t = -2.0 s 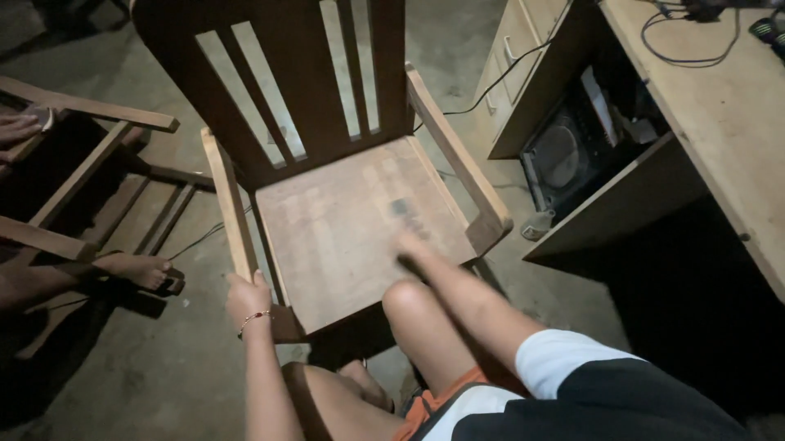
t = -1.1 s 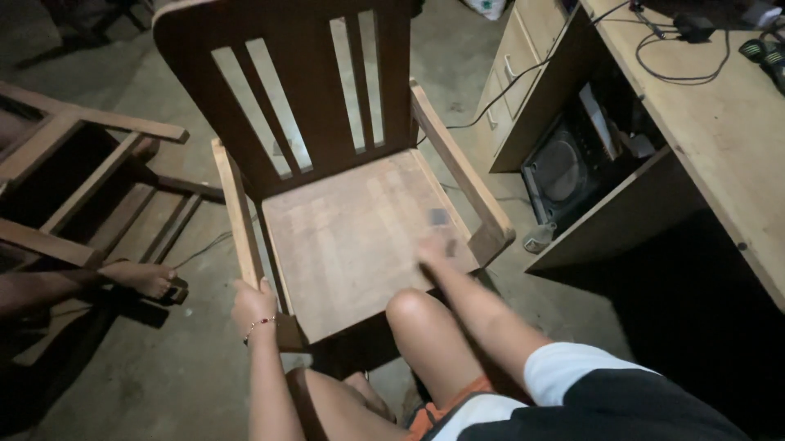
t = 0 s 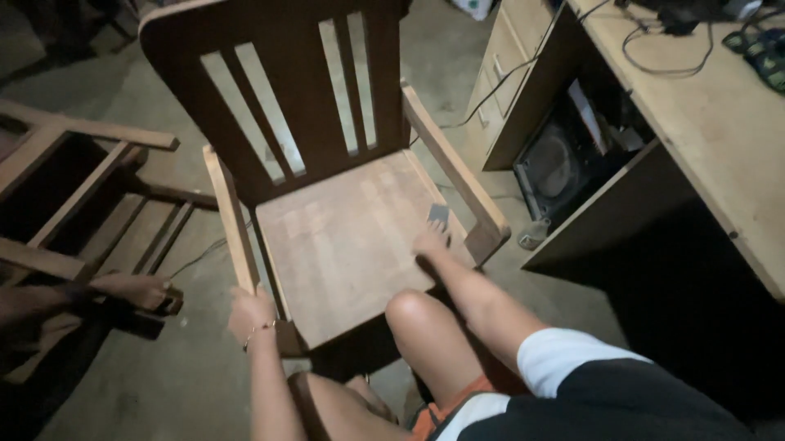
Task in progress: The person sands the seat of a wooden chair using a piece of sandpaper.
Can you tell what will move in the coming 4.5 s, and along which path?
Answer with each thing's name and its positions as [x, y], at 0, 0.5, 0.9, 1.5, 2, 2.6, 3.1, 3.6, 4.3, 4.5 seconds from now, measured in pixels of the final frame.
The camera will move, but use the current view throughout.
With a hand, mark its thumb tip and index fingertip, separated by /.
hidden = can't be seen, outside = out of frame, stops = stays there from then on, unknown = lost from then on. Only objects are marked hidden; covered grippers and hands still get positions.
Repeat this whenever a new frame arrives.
dark gray piece of sandpaper: [438, 217] [330, 274] [442, 211] [372, 239] [336, 262] [435, 214] [302, 292] [424, 216] [380, 226] [425, 214]
right hand: [418, 244]/[430, 223] [344, 300]/[341, 291] [420, 261]/[425, 231] [370, 268]/[373, 258] [336, 281]/[342, 289] [423, 247]/[430, 230] [320, 316]/[314, 297] [407, 245]/[413, 231] [380, 259]/[390, 237] [416, 247]/[424, 223]

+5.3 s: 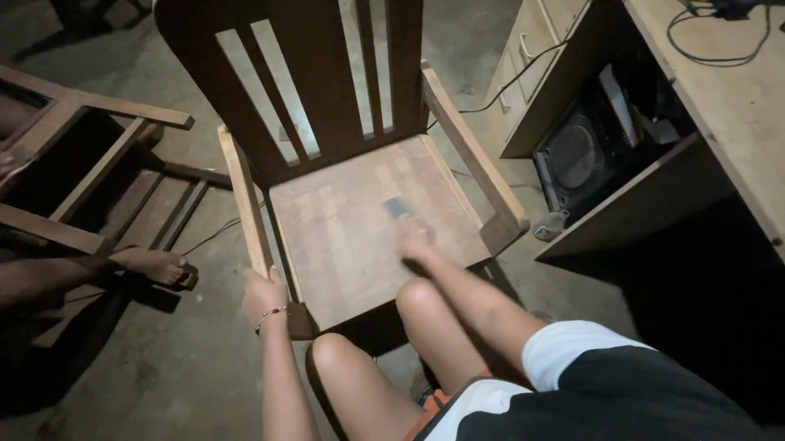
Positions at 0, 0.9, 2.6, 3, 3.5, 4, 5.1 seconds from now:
dark gray piece of sandpaper: [397, 209] [440, 201] [396, 198] [410, 187] [319, 245] [416, 198] [398, 202]
left hand: [275, 271]/[259, 281] [266, 269]/[255, 279] [273, 266]/[258, 277] [267, 261]/[252, 271] [258, 259]/[243, 265] [254, 246]/[234, 254] [250, 237]/[226, 243]
right hand: [400, 247]/[401, 231] [427, 234]/[436, 213] [398, 230]/[397, 225] [399, 225]/[399, 210] [339, 270]/[332, 255] [406, 224]/[414, 206] [397, 241]/[403, 218]

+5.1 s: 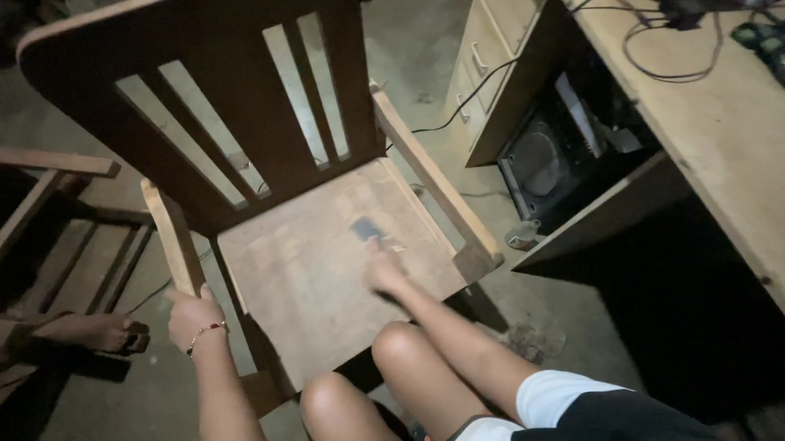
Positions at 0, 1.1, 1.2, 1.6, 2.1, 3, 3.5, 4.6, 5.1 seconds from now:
dark gray piece of sandpaper: [367, 230] [325, 254] [284, 279] [340, 218] [345, 258] [341, 226] [315, 222] [387, 210] [271, 285]
left hand: [207, 292]/[181, 303] [204, 298]/[175, 307] [204, 296]/[180, 308] [206, 293]/[196, 310] [208, 297]/[187, 315] [212, 292]/[194, 309] [213, 298]/[193, 315] [213, 289]/[195, 306] [210, 291]/[191, 308]
right hand: [370, 272]/[373, 245] [323, 296]/[328, 270] [293, 319]/[292, 290] [343, 252]/[342, 231] [348, 292]/[353, 267] [342, 259]/[348, 257] [323, 259]/[325, 247] [367, 246]/[378, 230] [286, 323]/[279, 303]

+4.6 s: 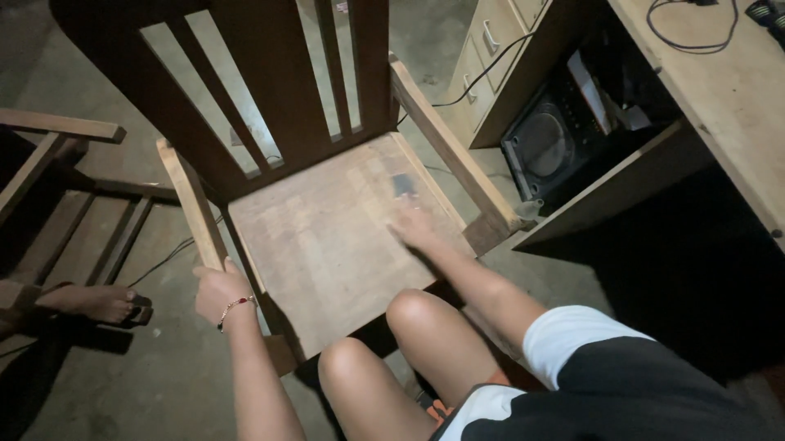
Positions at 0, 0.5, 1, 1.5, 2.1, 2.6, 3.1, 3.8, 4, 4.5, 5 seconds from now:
dark gray piece of sandpaper: [404, 187] [286, 259] [408, 181] [286, 259] [356, 203] [316, 233] [366, 208] [383, 180] [358, 184] [262, 225] [363, 184]
left hand: [229, 261]/[211, 277] [227, 262]/[208, 279] [225, 261]/[212, 279] [222, 268]/[197, 281] [216, 266]/[198, 278] [216, 266]/[196, 278] [211, 262]/[185, 273] [205, 262]/[191, 276] [204, 266]/[186, 279] [203, 270]/[186, 285] [211, 265]/[194, 279]
right hand: [383, 222]/[393, 208] [300, 297]/[293, 277] [393, 225]/[406, 195] [291, 303]/[295, 272] [348, 254]/[358, 219] [322, 280]/[328, 254] [336, 238]/[343, 216] [361, 205]/[374, 181] [335, 216]/[346, 191] [258, 259]/[254, 240] [354, 225]/[366, 210]

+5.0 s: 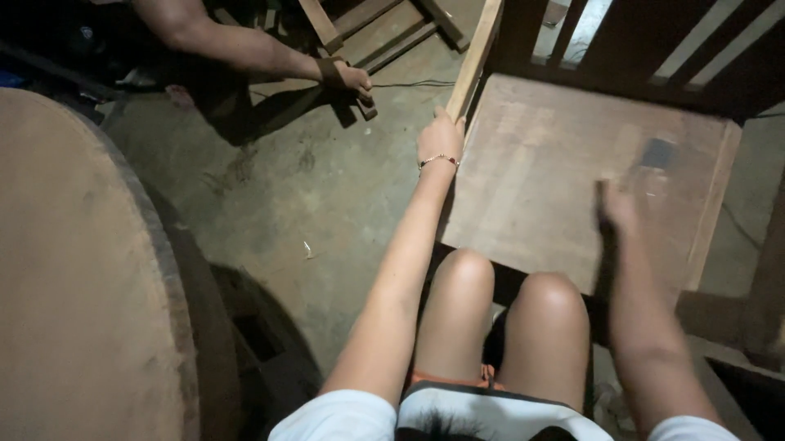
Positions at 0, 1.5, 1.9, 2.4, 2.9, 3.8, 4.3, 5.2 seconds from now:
dark gray piece of sandpaper: [656, 157] [683, 141] [601, 179] [663, 146] [512, 159] [547, 166] [738, 148] [635, 118]
left hand: [463, 119]/[442, 120] [461, 126]/[435, 120] [465, 124]/[443, 120] [466, 121]/[447, 125] [472, 116]/[452, 123] [477, 110]/[456, 111] [478, 112]/[458, 110] [470, 106]/[450, 104]
right hand: [599, 188]/[626, 184] [618, 161]/[648, 151] [540, 210]/[572, 191] [601, 164]/[639, 142] [481, 204]/[500, 175] [509, 202]/[543, 175] [686, 138]/[684, 151] [578, 150]/[577, 146]

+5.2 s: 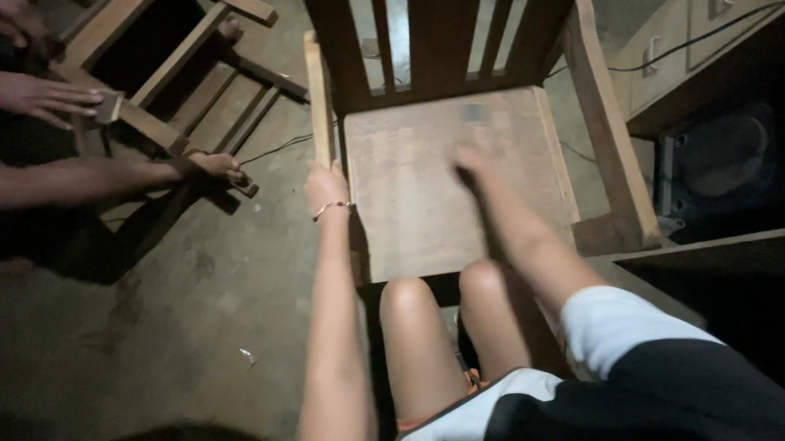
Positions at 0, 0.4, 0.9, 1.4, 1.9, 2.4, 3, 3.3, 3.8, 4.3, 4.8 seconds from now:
dark gray piece of sandpaper: [475, 116] [480, 191] [509, 110] [430, 172] [483, 113] [410, 181] [520, 172] [403, 197] [523, 133] [383, 187] [527, 135]
left hand: [334, 166]/[316, 171] [334, 151]/[317, 157] [330, 147]/[320, 160] [330, 145]/[313, 151] [332, 148]/[316, 156] [331, 149]/[316, 156] [331, 150]/[313, 156] [331, 154]/[313, 161] [332, 151]/[315, 158] [334, 153]/[317, 160] [341, 149]/[328, 158]
right hand: [446, 159]/[444, 155] [459, 225]/[471, 210] [477, 135]/[489, 130] [417, 212]/[426, 188] [461, 152]/[463, 153] [398, 227]/[410, 201] [483, 195]/[505, 187] [387, 238]/[402, 216] [482, 163]/[505, 149] [381, 230]/[384, 200] [503, 180]/[506, 169]

